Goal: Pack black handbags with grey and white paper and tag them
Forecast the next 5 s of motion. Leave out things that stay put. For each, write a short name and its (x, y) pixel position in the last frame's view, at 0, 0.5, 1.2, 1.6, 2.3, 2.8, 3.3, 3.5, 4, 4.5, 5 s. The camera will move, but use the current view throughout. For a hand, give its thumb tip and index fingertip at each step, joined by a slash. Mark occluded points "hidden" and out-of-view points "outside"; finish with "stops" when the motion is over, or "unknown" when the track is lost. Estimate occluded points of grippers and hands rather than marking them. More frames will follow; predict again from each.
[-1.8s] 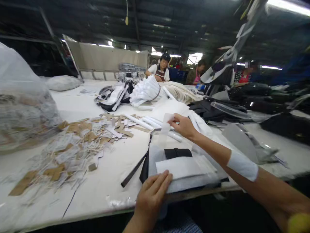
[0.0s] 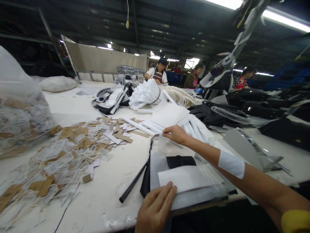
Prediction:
long translucent white paper strip: (162, 148) (162, 147) (165, 177) (166, 185) (168, 193) (169, 189) (170, 190) (168, 187) (171, 189) outside (176, 229)
left hand: (172, 205)/(175, 188) (171, 203)/(176, 188) (173, 205)/(176, 188) (173, 205)/(176, 189) (174, 208)/(167, 190) (177, 211)/(175, 190) (170, 211)/(179, 198) (169, 209)/(178, 197) (168, 204)/(178, 193) (168, 204)/(179, 195) (170, 203)/(179, 192)
right hand: (164, 135)/(162, 134) (163, 136)/(162, 134) (168, 169)/(165, 171) (172, 186)/(166, 187) (179, 203)/(170, 198) (183, 217)/(171, 208) (174, 166)/(167, 162) (163, 163)/(160, 164) (193, 225)/(188, 221) outside outside

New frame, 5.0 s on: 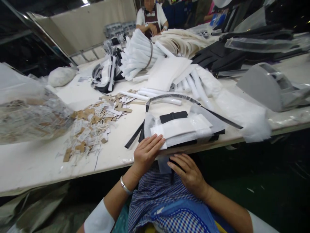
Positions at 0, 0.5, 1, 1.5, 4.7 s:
long translucent white paper strip: (164, 162) (163, 169) (164, 169) (161, 145) (158, 134)
right hand: (179, 169)/(168, 164) (167, 170)/(157, 167) (169, 174)/(158, 171) (162, 149)/(153, 148) outside

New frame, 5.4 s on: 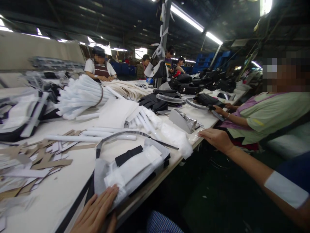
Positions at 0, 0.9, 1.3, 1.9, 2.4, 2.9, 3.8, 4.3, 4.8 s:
black handbag wrapped in grey and white paper: (132, 170) (132, 170) (132, 170) (132, 170) (132, 170) (132, 170) (132, 170) (134, 168) (119, 169)
long translucent white paper strip: (115, 184) (115, 184) (115, 184) (115, 184) (115, 184) (115, 184) (115, 184) (116, 182) (91, 195)
right hand: (201, 135)/(198, 134) (116, 191)/(119, 185) (115, 191)/(118, 183) (114, 191)/(117, 172) (112, 168)/(116, 158) (108, 176)/(107, 158) (110, 165)/(110, 160) (152, 144)/(155, 138) (148, 138)/(149, 127)

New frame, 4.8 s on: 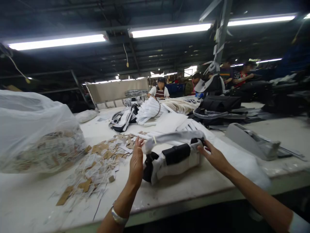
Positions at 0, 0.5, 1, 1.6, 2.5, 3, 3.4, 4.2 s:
left hand: (136, 147)/(137, 135) (150, 138)/(157, 147) (138, 141)/(145, 138) (140, 146)/(141, 148) (152, 129)/(151, 129) (170, 135)/(171, 131) (167, 140)/(170, 132) (182, 84)/(188, 99)
right hand: (199, 145)/(200, 137) (195, 144)/(195, 138) (208, 136)/(203, 137) (213, 163)/(211, 160) unknown

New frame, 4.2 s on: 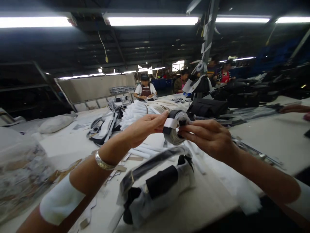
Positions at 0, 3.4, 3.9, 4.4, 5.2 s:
coiled black strap in translucent wrap: (175, 127) hidden hidden (142, 163) (136, 169)
short beige strip of tape: hidden (252, 148) (252, 147) (230, 139) (147, 175)
right hand: (190, 137)/(179, 134) (262, 156)/(265, 154) (265, 155)/(268, 156) (244, 147)/(240, 151) (153, 177)/(153, 178)

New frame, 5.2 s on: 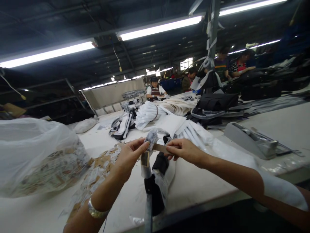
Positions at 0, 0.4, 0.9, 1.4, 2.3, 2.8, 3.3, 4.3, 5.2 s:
coiled black strap in translucent wrap: (152, 141) (156, 140) (158, 138) (158, 139) (161, 142) (161, 142) (161, 143) (162, 144) (159, 146)
short beige strip of tape: (160, 148) (156, 148) (153, 140) (152, 146) (153, 145) (154, 146) (153, 149) (157, 149) (154, 150)
left hand: (152, 141)/(152, 138) (156, 142)/(156, 138) (158, 142)/(158, 137) (156, 142)/(153, 137) (157, 145)/(151, 136) (151, 148)/(155, 142) (152, 152)/(153, 141) (159, 157)/(153, 141) unknown
right hand: (164, 147)/(164, 151) (155, 146)/(158, 150) (160, 145)/(155, 146) (154, 143)/(153, 146) (159, 148)/(157, 146) (156, 147)/(157, 145) (156, 151)/(158, 152) (159, 151)/(157, 150) (260, 133)/(264, 140)

